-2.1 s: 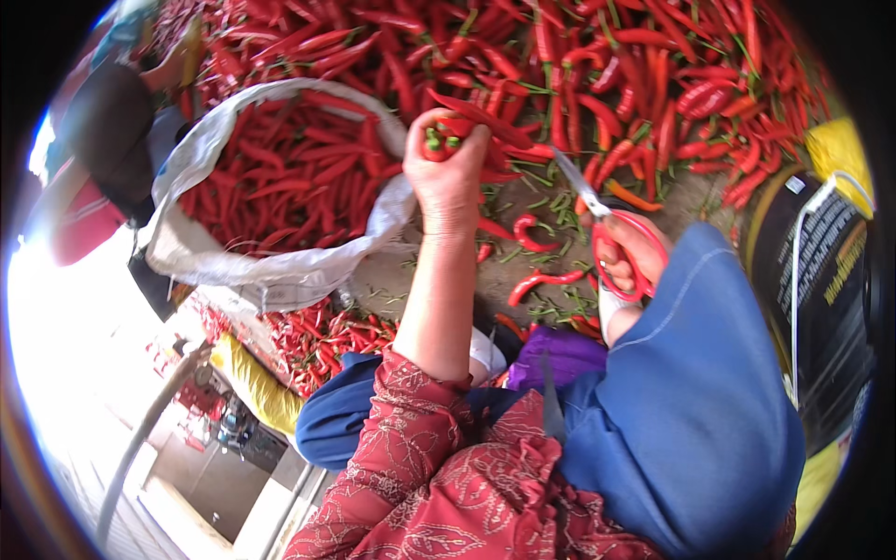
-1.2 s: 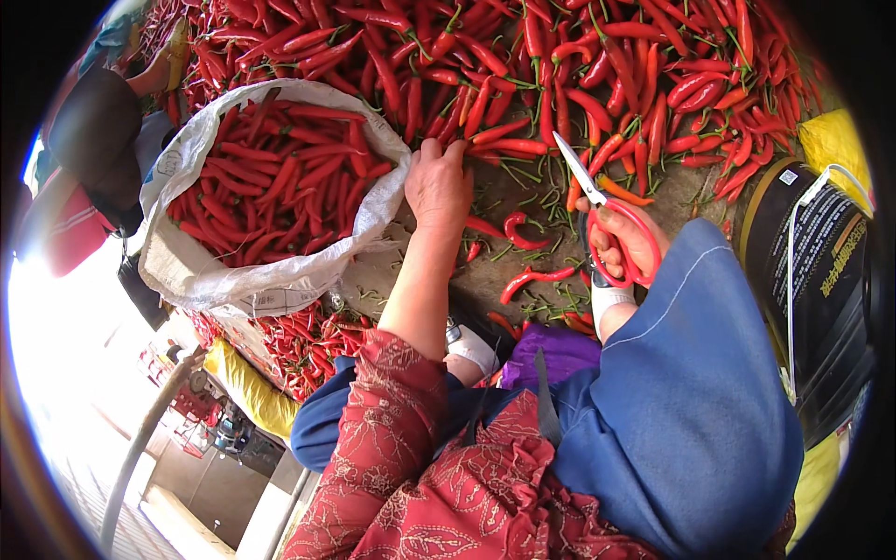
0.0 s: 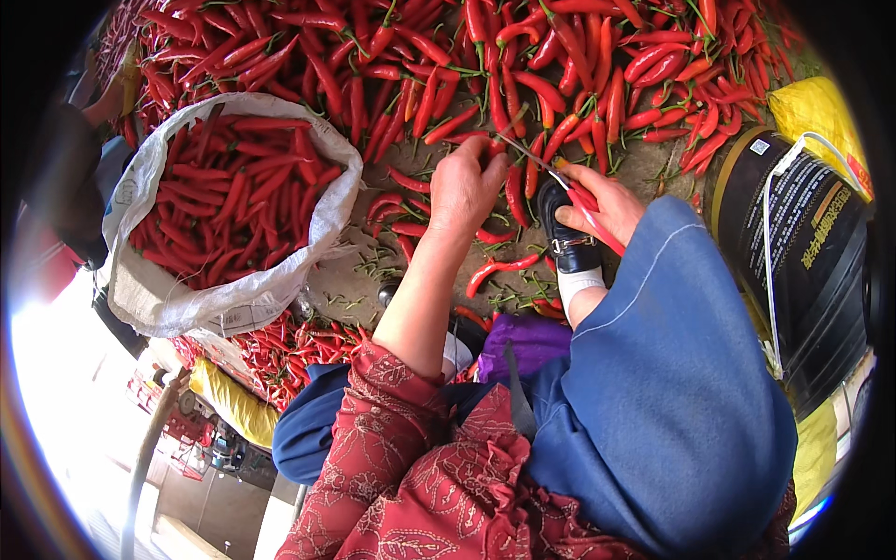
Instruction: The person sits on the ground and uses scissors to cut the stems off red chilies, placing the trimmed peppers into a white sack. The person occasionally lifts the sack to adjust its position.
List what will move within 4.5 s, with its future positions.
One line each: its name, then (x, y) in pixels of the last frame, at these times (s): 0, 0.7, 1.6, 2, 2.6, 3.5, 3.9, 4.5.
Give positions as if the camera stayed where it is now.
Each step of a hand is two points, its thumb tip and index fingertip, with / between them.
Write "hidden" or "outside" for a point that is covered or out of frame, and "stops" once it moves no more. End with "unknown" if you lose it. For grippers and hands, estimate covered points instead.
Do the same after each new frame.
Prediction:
red-handled scissors: (567, 186) (586, 179) (557, 193) (555, 194) (559, 188) (530, 221) stops
pair of red chilies: hidden hidden hidden hidden hidden (436, 245) (446, 231) (441, 227)
left hand: (502, 157)/(489, 146) (491, 135)/(505, 117) (457, 258)/(449, 244) (463, 267)/(458, 262) (386, 236)/(382, 237) (449, 234)/(446, 220) (453, 212)/(443, 204) (448, 209)/(447, 202)
right hand: (558, 216)/(561, 171) (576, 194)/(571, 178) (546, 213)/(537, 188) (546, 215)/(535, 191) (548, 207)/(540, 184) (534, 256)/(521, 208) (525, 252)/(517, 206) (525, 236)/(514, 214)

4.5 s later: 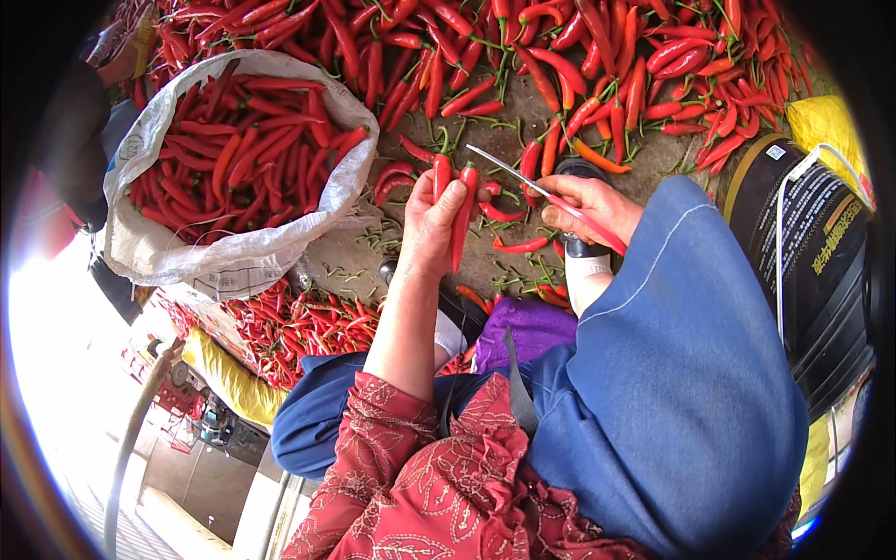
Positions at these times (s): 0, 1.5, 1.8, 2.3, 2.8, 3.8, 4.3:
red-handled scissors: (552, 199) (573, 161) (571, 158) (553, 166) (557, 196) (560, 180) (580, 166)
bunch of red chilies: hidden hidden (451, 102) (465, 179) (457, 135) (462, 157) (429, 138)
left hand: (463, 180)/(462, 175) (441, 55)/(415, 37) (465, 96)/(438, 83) (496, 149)/(491, 135) (398, 114)/(410, 103) (478, 162)/(473, 142) (472, 136)/(489, 121)
right hand: (539, 215)/(529, 194) (567, 179)/(553, 161) (562, 174)/(551, 158) (544, 200)/(543, 154) (552, 228)/(548, 185) (548, 212)/(550, 165) (567, 182)/(562, 161)

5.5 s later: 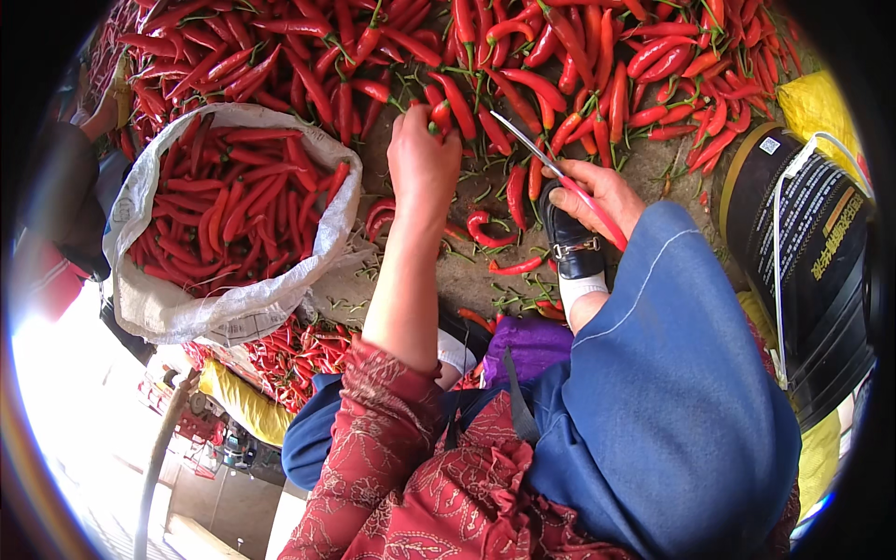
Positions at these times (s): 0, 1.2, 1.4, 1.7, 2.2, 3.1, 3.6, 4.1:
red-handled scissors: (563, 178) (577, 161) (582, 163) (546, 176) (568, 164) (565, 163) (589, 181) (621, 173)
bunch of red chilies: (438, 123) (445, 112) (447, 109) (464, 155) (202, 254) hidden hidden hidden
bunch of red chilies: hidden hidden hidden hidden hidden (390, 81) (515, 121) (460, 171)
left hand: (454, 135)/(430, 114) (458, 128)/(467, 119) (456, 114)/(448, 89) (479, 172)/(467, 154) (166, 245)/(173, 239) (398, 89)/(384, 75) (516, 129)/(513, 113) (464, 179)/(454, 167)
right hand: (548, 196)/(541, 173) (565, 178)/(554, 159) (567, 183)/(560, 156) (535, 206)/(534, 165) (562, 180)/(550, 163) (554, 188)/(549, 161) (574, 197)/(570, 174) (618, 196)/(603, 177)

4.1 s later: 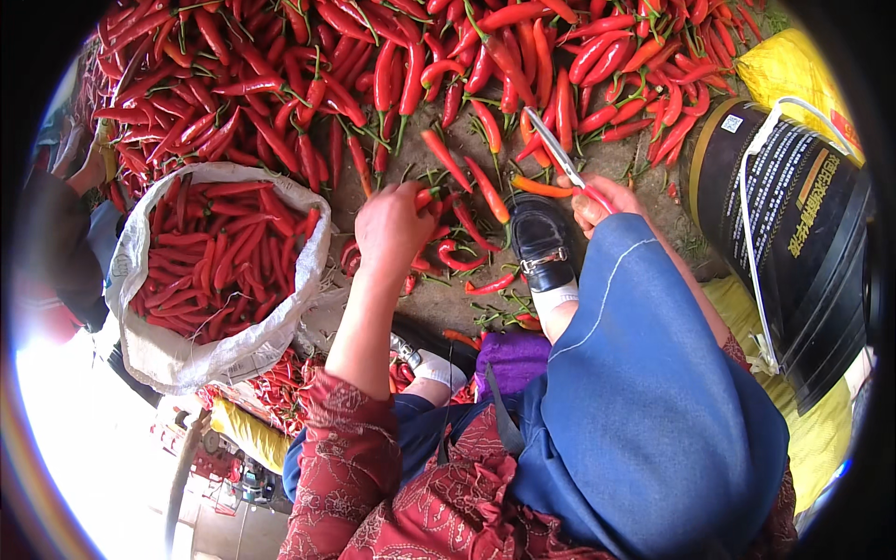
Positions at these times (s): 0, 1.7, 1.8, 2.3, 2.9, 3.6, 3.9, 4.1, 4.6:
red-handled scissors: (577, 181) (533, 198) (528, 196) (573, 163) (590, 112) (587, 132) (606, 117) (625, 122) (566, 184)
bunch of red chilies: (423, 200) (428, 179) (446, 181) (457, 86) (486, 73) (477, 111) (508, 65) (526, 53) (494, 196)
left hand: (427, 207)/(417, 197) (458, 184)/(443, 173) (464, 194)/(451, 177) (490, 97)/(457, 72) (514, 75)/(484, 62) (501, 126)/(482, 85) (515, 72)/(507, 48) (516, 52)/(516, 29) (497, 207)/(489, 184)
right hand: (575, 204)/(560, 187) (524, 230)/(523, 184) (517, 219)/(516, 187) (589, 165)/(553, 171) (580, 140)/(602, 97) (577, 162)/(579, 121) (596, 125)/(588, 110) (612, 137)/(602, 122) (559, 210)/(553, 173)

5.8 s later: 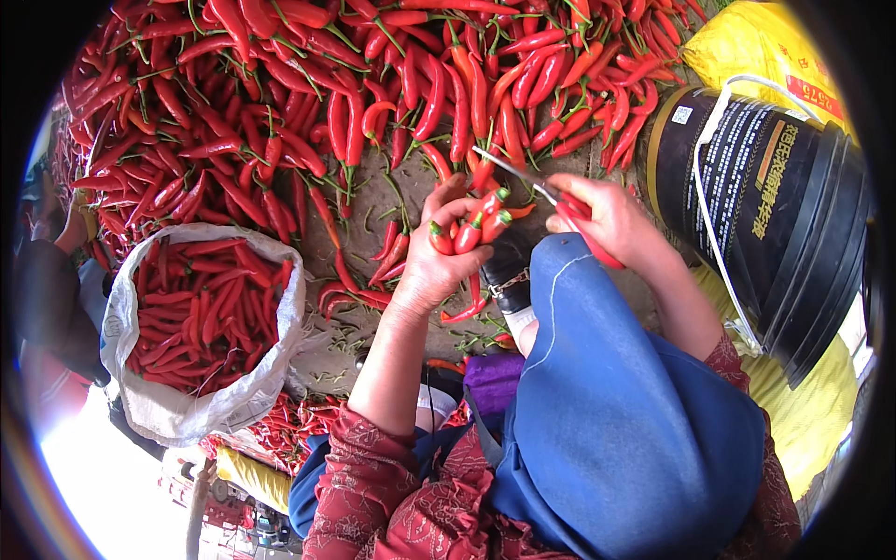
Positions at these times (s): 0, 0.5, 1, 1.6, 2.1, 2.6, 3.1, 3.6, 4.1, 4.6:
red-handled scissors: (552, 196) (521, 158) (533, 183) (478, 219) (527, 206) (549, 194) (598, 183) (575, 217) (567, 176) (550, 221)
bunch of red chilies: (468, 230) (448, 235) (433, 228) (383, 234) (171, 357) hidden hidden hidden hidden hidden
bunch of red chilies: hidden hidden hidden hidden hidden hidden hidden (512, 156) (435, 172) (476, 120)
left hand: (488, 253)/(481, 206) (477, 254)/(469, 212) (432, 248)/(453, 186) (377, 224)/(379, 200) (192, 360)/(176, 342) (208, 372)/(186, 358) (309, 289)/(302, 271) (523, 184)/(507, 160) (468, 174)/(466, 174) (504, 139)/(480, 117)
right hand: (554, 226)/(554, 194) (522, 181)/(533, 146) (536, 216)/(505, 200) (475, 247)/(475, 199) (512, 227)/(510, 194) (542, 219)/(538, 191) (587, 200)/(593, 184) (575, 247)/(569, 223) (562, 198)/(578, 162) (563, 245)/(563, 207)

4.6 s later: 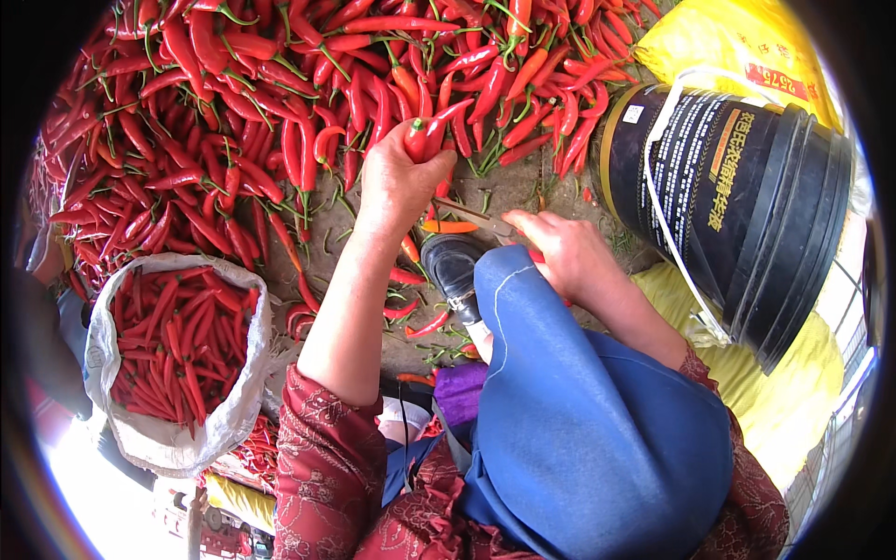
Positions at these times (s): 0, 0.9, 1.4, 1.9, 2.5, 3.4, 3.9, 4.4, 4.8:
red-handled scissors: (504, 231) (514, 212) (546, 211) (564, 199) (511, 223) (481, 235) (560, 148) (549, 176) (545, 152)
bunch of red chilies: (426, 137) (442, 244) (443, 234) (405, 207) (407, 181) (375, 202) (497, 117) (476, 187) (456, 167)
left hand: (454, 154)/(430, 134) (432, 237)/(436, 223) (462, 251)/(455, 221) (431, 221)/(417, 205) (445, 199)/(423, 160) (384, 198)/(374, 174) (499, 132)/(485, 103) (480, 193)/(477, 172) (462, 187)/(445, 130)
right hand: (517, 254)/(516, 217) (512, 243)/(514, 205) (535, 228)/(530, 220) (547, 210)/(558, 196) (523, 247)/(522, 201) (491, 235)/(470, 240) (555, 167)/(548, 152) (544, 192)/(539, 172) (534, 167)/(532, 153)

